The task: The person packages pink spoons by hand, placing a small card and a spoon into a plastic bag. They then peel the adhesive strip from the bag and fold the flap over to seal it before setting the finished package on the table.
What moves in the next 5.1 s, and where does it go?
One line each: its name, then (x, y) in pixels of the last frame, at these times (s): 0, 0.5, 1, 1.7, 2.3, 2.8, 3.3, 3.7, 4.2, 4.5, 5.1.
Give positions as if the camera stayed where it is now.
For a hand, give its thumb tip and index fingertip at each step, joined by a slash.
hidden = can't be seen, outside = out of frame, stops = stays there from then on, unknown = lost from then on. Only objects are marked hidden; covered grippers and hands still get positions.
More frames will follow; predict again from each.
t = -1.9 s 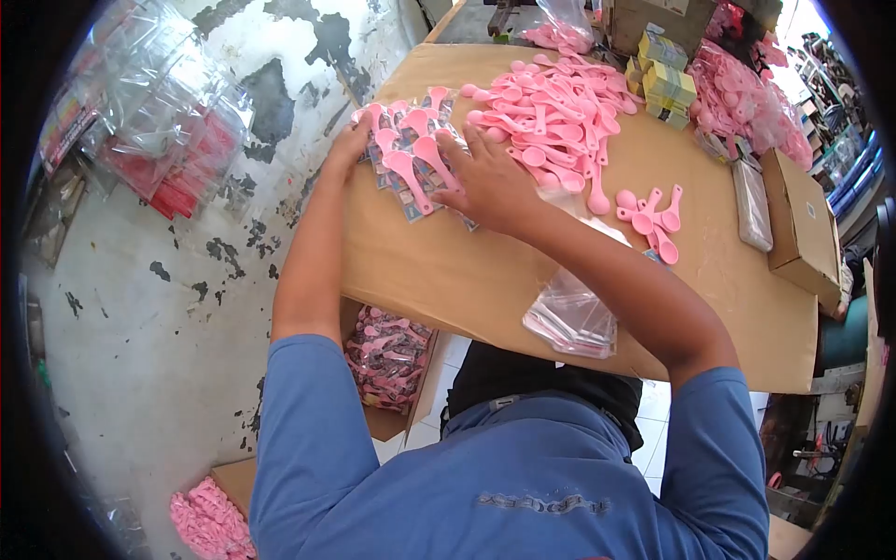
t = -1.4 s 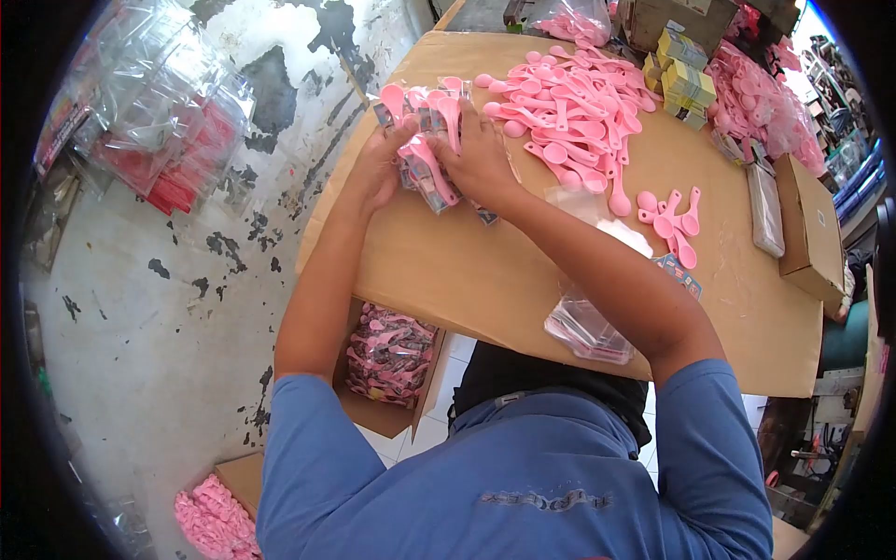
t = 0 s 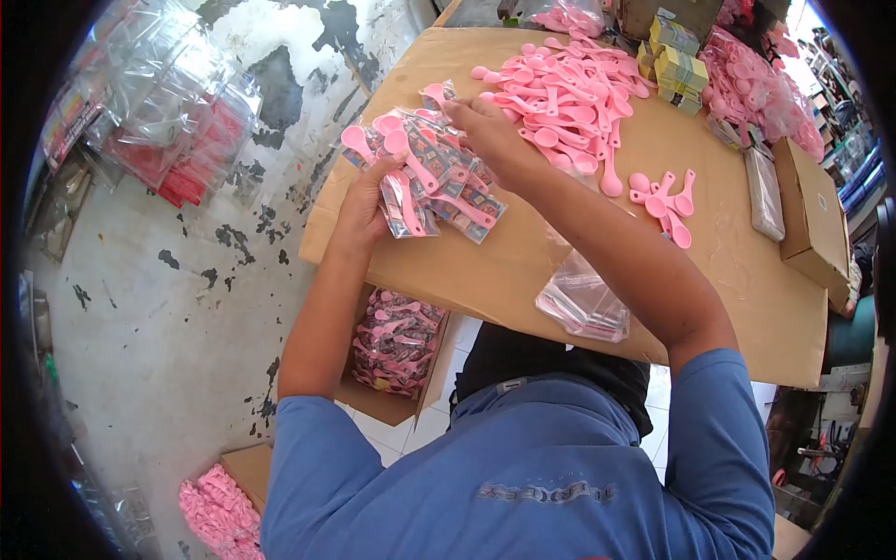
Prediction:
bunch of packaged pink spoons: (420, 174) (411, 170) (393, 180) (414, 187) (387, 216) (381, 220) (325, 318) (396, 315) hidden hidden hidden
single packaged pink spoon: (438, 95) (438, 95) (436, 105) (446, 141) hidden hidden hidden hidden hidden hidden hidden
clear plastic bag: (562, 214) (562, 214) (562, 214) (562, 214) (562, 214) (562, 214) (562, 214) (562, 214) (562, 214) (562, 214) (576, 198)
small blue printed card: (668, 261) (668, 261) (668, 261) (668, 261) (668, 261) (668, 261) (668, 261) (668, 261) (668, 261) (671, 265) (695, 253)
left hand: (400, 152)/(405, 148) (403, 156)/(410, 152) (373, 172)/(386, 162) (386, 178)/(409, 161) (354, 201)/(394, 177) (348, 201)/(372, 178) (303, 324)/(313, 299) (365, 305)/(378, 302) (356, 233)/(355, 228) (567, 231)/(541, 224) (542, 206)/(531, 187)
right hand: (446, 107)/(444, 111) (423, 140)/(433, 129) (438, 131)/(442, 123) (450, 158)/(457, 157) (405, 175)/(397, 188) (457, 158)/(469, 137) (596, 189)/(578, 173) (640, 213)/(620, 195) (685, 266)/(698, 243) (671, 275)/(685, 248) (701, 249)/(693, 248)

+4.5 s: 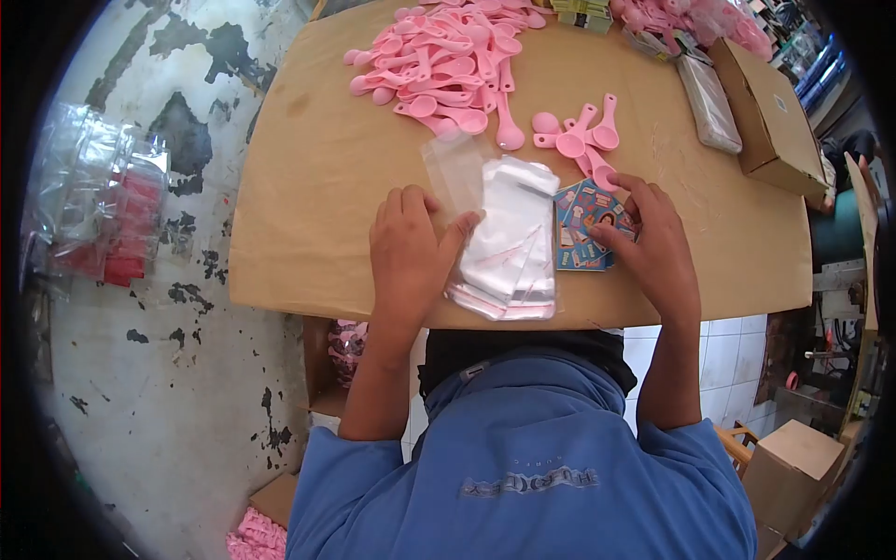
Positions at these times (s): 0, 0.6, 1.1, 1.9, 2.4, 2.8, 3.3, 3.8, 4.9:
clear plastic bag: (455, 171) (457, 170) (438, 176) (455, 181) (490, 196) (514, 187) (513, 222) (460, 213) (379, 201)
small blue printed card: (599, 216) (624, 196) (582, 188) (574, 192) (540, 222) (511, 187) (507, 219) (460, 215) (378, 201)
pink plastic spoon: (606, 123) (606, 123) (606, 123) (606, 123) (606, 123) (606, 123) (606, 123) (606, 123) (553, 220)
left hand: (458, 210)/(428, 209) (415, 193)/(405, 173) (436, 189)/(448, 168) (454, 178)/(450, 161) (496, 186)/(493, 172) (526, 203)/(518, 180) (475, 182)/(440, 121) (447, 184)/(438, 135) (319, 185)/(340, 154)
right hand: (599, 228)/(613, 191) (629, 192)/(620, 191) (592, 206)/(590, 195) (585, 216)/(581, 207) (557, 239)/(554, 228) (557, 217)/(562, 200) (536, 234)/(540, 235) (508, 238)/(529, 210) (589, 237)/(583, 227)

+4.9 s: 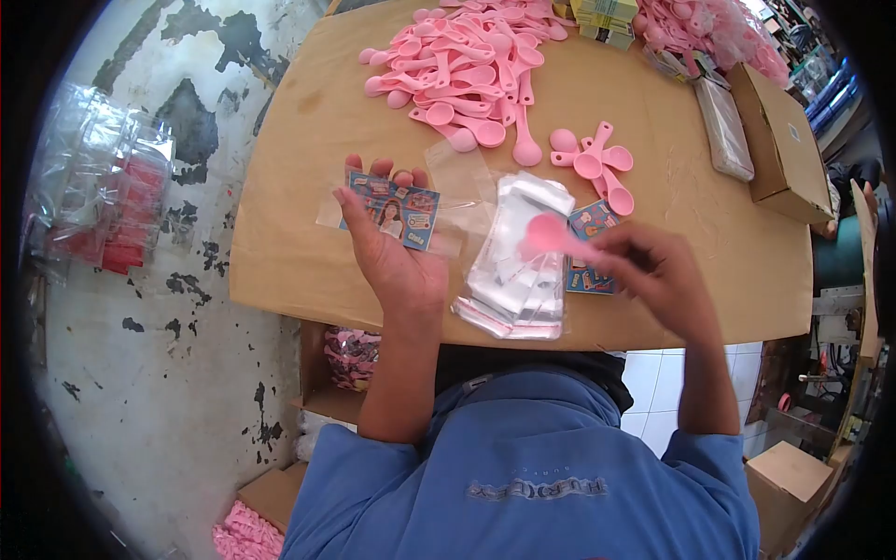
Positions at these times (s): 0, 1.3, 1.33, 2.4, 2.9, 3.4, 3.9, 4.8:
clear plastic bag: (392, 213) (509, 249) (512, 248) (535, 273) (525, 268) (538, 254) (542, 272) (370, 173)
small blue printed card: (391, 211) (505, 246) (508, 245) (535, 282) (525, 275) (538, 257) (542, 273) (372, 176)
pink plastic spoon: (567, 242) (502, 223) (508, 224) hidden hidden (539, 223) (471, 198) (363, 166)
left hand: (331, 193)/(354, 160) (492, 190)/(539, 177) (485, 189)/(528, 176) (560, 274)/(544, 194) (532, 244)/(534, 215) (522, 238)/(527, 211) (505, 258)/(510, 248) (405, 222)/(380, 190)
right hand: (603, 263)/(597, 252) (548, 257)/(516, 238) (551, 255)/(524, 231) (573, 211)/(578, 196) (680, 195)/(687, 187) (577, 230)/(572, 217) (595, 245)/(589, 251) (627, 235)/(647, 231)

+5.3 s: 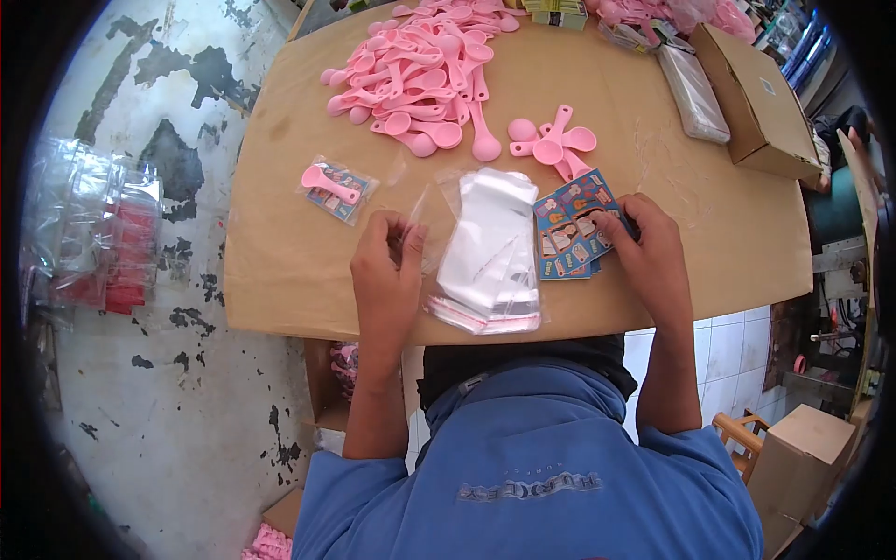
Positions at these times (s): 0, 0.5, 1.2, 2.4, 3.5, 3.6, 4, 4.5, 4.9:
clear plastic bag: (424, 203) (459, 234) (460, 222) (473, 227) (448, 265) (434, 256) (387, 245) (365, 259) (318, 244)
small blue printed card: (578, 211) (461, 249) (501, 216) (505, 251) (411, 274) (406, 265) (396, 243) (373, 250) (339, 234)
pink plastic spoon: (553, 137) (553, 137) (553, 137) (553, 137) (553, 137) (553, 137) (553, 137) (549, 136) (544, 178)
left hand: (421, 228)/(410, 235) (458, 235)/(411, 195) (464, 228)/(479, 203) (477, 229)/(480, 195) (429, 236)/(404, 169) (438, 232)/(425, 171) (370, 207)/(377, 173) (328, 219)/(354, 185) (286, 228)/(308, 187)
right hand: (601, 216)/(613, 216) (486, 241)/(484, 240) (534, 208)/(524, 215) (541, 261)/(536, 248) (490, 271)/(503, 267) (490, 267)/(511, 263) (529, 251)/(527, 235) (577, 126)/(561, 112) (583, 201)/(578, 194)

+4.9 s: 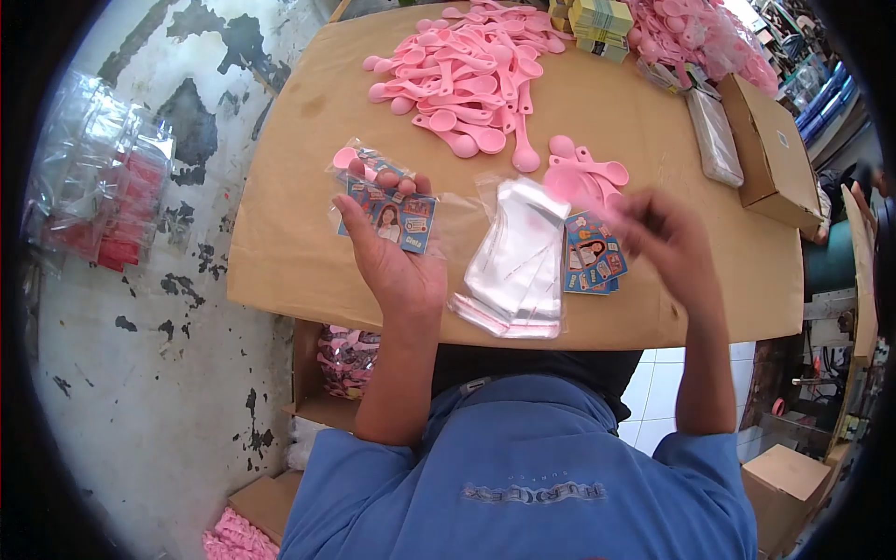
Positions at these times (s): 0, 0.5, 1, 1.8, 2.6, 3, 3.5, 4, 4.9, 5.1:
clear plastic bag: (389, 217) (474, 228) (476, 230) (534, 269) (540, 279) (529, 281) (541, 272) (544, 286) (482, 230) (375, 152)
small blue printed card: (388, 216) (467, 225) (471, 227) (534, 275) (539, 287) (531, 286) (540, 276) (543, 287) (488, 232) (445, 196)
pink plastic spoon: (585, 196) (485, 233) (469, 218) (545, 231) (556, 262) (539, 251) (541, 241) (513, 232) (462, 218) (364, 155)
left hand: (330, 201)/(356, 163) (424, 195)/(458, 162) (447, 188)/(474, 168) (542, 243)/(546, 205) (555, 272)/(551, 202) (544, 257)/(539, 213) (540, 253)/(544, 225) (509, 267)/(515, 259) (471, 246)/(470, 205) (356, 193)/(361, 152)
right hand: (620, 222)/(614, 215) (547, 271)/(552, 248) (552, 314)/(548, 297) (553, 261)/(561, 199) (580, 213)/(585, 196) (683, 179)/(693, 165) (574, 244)/(566, 229) (583, 249)/(575, 248) (559, 272)/(561, 241) (611, 239)/(612, 226)

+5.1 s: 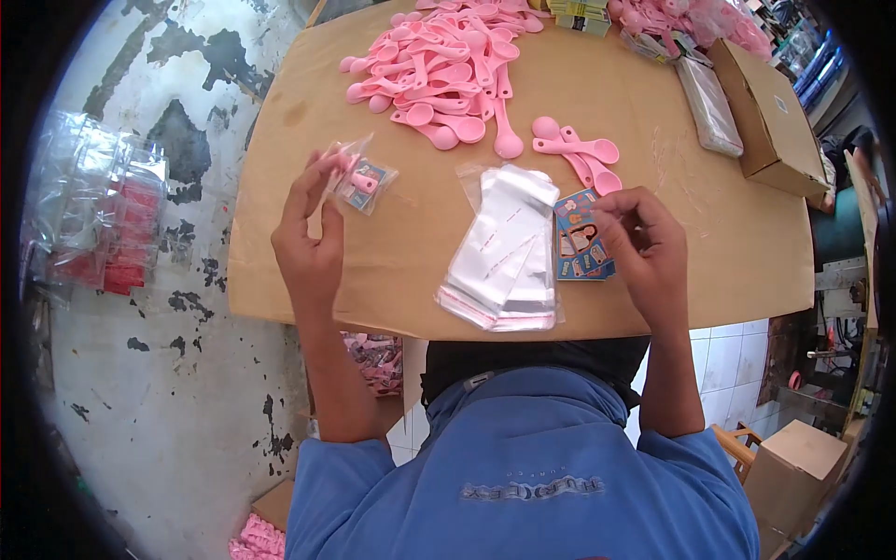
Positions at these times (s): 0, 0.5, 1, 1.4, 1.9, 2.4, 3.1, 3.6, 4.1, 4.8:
pink plastic spoon: (356, 176) (339, 166) stops
clear plastic bag: (350, 155) (339, 135) stops
small blue printed card: (421, 193) (339, 138) stops
pink plastic spoon: (340, 160) (336, 130) stops
small blue printed card: (584, 232) (591, 221) (619, 207) (574, 216) (506, 282) (507, 241) (549, 202) (588, 179) (557, 198) (562, 241)
clear plastic bag: (490, 241) (490, 241) (493, 236) (490, 237) (483, 228) (485, 258) (489, 275) (416, 240) (486, 264) (474, 199)
left hand: (333, 199)/(332, 158) (368, 190)/(358, 173) (473, 241)/(458, 243) (459, 231)/(453, 227) (451, 223)/(443, 204) (452, 224)/(459, 215) (489, 275)/(464, 211) (439, 252)/(419, 202) (456, 235)/(514, 243) (470, 199)/(472, 175)
right hand: (599, 222)/(600, 208) (597, 227)/(617, 225) (614, 208)/(617, 213) (571, 229)/(570, 223) (531, 293)/(523, 270) (514, 257)/(514, 250) (552, 208)/(545, 209) (592, 185)/(577, 177) (567, 213)/(551, 201) (574, 252)/(565, 238)

